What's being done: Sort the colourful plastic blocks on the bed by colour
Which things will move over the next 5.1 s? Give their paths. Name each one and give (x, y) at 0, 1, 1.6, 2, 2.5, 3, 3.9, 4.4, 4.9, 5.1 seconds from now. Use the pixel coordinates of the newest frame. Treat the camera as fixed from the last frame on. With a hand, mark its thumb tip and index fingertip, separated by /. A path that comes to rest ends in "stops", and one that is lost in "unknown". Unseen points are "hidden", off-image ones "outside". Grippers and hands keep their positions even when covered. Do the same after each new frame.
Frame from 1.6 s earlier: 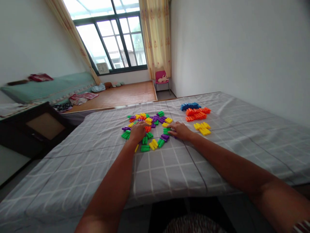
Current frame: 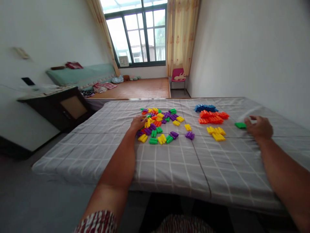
green plastic block: hidden (137, 127) (138, 127) (219, 105) (246, 124) (248, 124) stops
left hand: (146, 119)/(147, 118) (131, 115)/(134, 114) (129, 115)/(132, 114) (133, 115)/(135, 114) (134, 115)/(136, 115) (135, 115)/(137, 115) (136, 116)/(139, 116) stops
right hand: (245, 119)/(249, 117) (136, 130)/(138, 125) (141, 130)/(136, 126) (218, 110)/(216, 104) (251, 128)/(243, 119) (255, 127)/(252, 122) (182, 116)/(177, 112) (173, 120)/(174, 117) (172, 118)/(173, 117) (168, 123)/(169, 119)

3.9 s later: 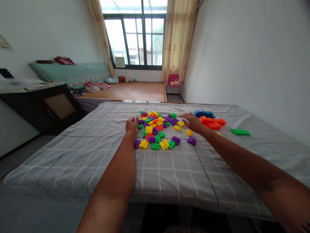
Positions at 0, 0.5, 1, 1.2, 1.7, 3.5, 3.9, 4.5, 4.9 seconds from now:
purple plastic block: (173, 122) (173, 122) (173, 122) (169, 123) hidden (249, 146) stops
right hand: (184, 121)/(179, 117) (173, 125)/(174, 121) (173, 123)/(174, 122) (169, 128)/(170, 123) (158, 121)/(159, 120) (247, 149)/(244, 142) (230, 137)/(223, 130) (175, 131)/(174, 131) (178, 140)/(178, 136)

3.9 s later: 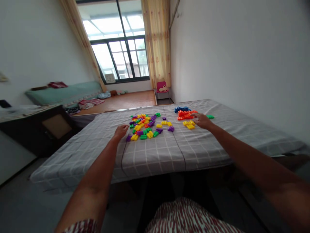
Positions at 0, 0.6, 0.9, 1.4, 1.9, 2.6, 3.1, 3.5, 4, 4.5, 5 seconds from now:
purple plastic block: (159, 131) (159, 131) (159, 129) (214, 121) (216, 125) stops
purple plastic block: (171, 129) (171, 129) (171, 129) (171, 129) (171, 129) (171, 129) (171, 129) (173, 128) (213, 117) (216, 122) (215, 123)
right hand: (194, 121)/(190, 117) (157, 125)/(157, 125) (160, 131)/(160, 128) (214, 121)/(216, 122) (217, 117)/(218, 121) (219, 120)/(217, 122) (184, 115)/(184, 113) (171, 126)/(171, 124) (209, 120)/(209, 116) (215, 126)/(213, 122) (185, 117)/(181, 116)

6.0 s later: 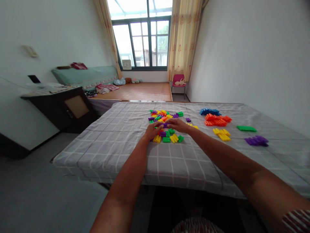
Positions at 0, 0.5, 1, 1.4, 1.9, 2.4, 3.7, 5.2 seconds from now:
purple plastic block: hidden hidden hidden (173, 116) (209, 140) (250, 131) hidden hidden
left hand: (162, 126)/(163, 123) (145, 123)/(148, 122) (145, 124)/(147, 122) (145, 123)/(147, 122) (146, 123)/(146, 121) (146, 123)/(146, 121) (147, 125)/(149, 123) (148, 124)/(150, 123)
right hand: (168, 126)/(166, 125) (163, 120)/(163, 119) unknown

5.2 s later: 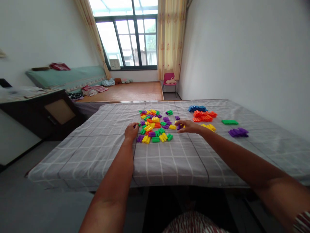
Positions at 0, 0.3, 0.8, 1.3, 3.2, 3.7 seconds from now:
right hand: (178, 133)/(175, 126) (161, 130)/(158, 127) (156, 128)/(156, 125) (143, 125)/(142, 124) (256, 127)/(255, 127) (186, 125)/(183, 122)

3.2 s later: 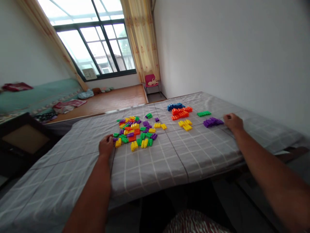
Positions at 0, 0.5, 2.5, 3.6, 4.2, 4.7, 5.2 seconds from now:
purple plastic block: (148, 126) (148, 126) (148, 126) (153, 126) (155, 127) (157, 127) (158, 119)
right hand: (224, 115)/(224, 115) (163, 127)/(160, 124) (221, 110)/(220, 110) (150, 127)/(151, 125) (154, 125)/(154, 124) (155, 129)/(155, 127) (159, 117)/(160, 117)

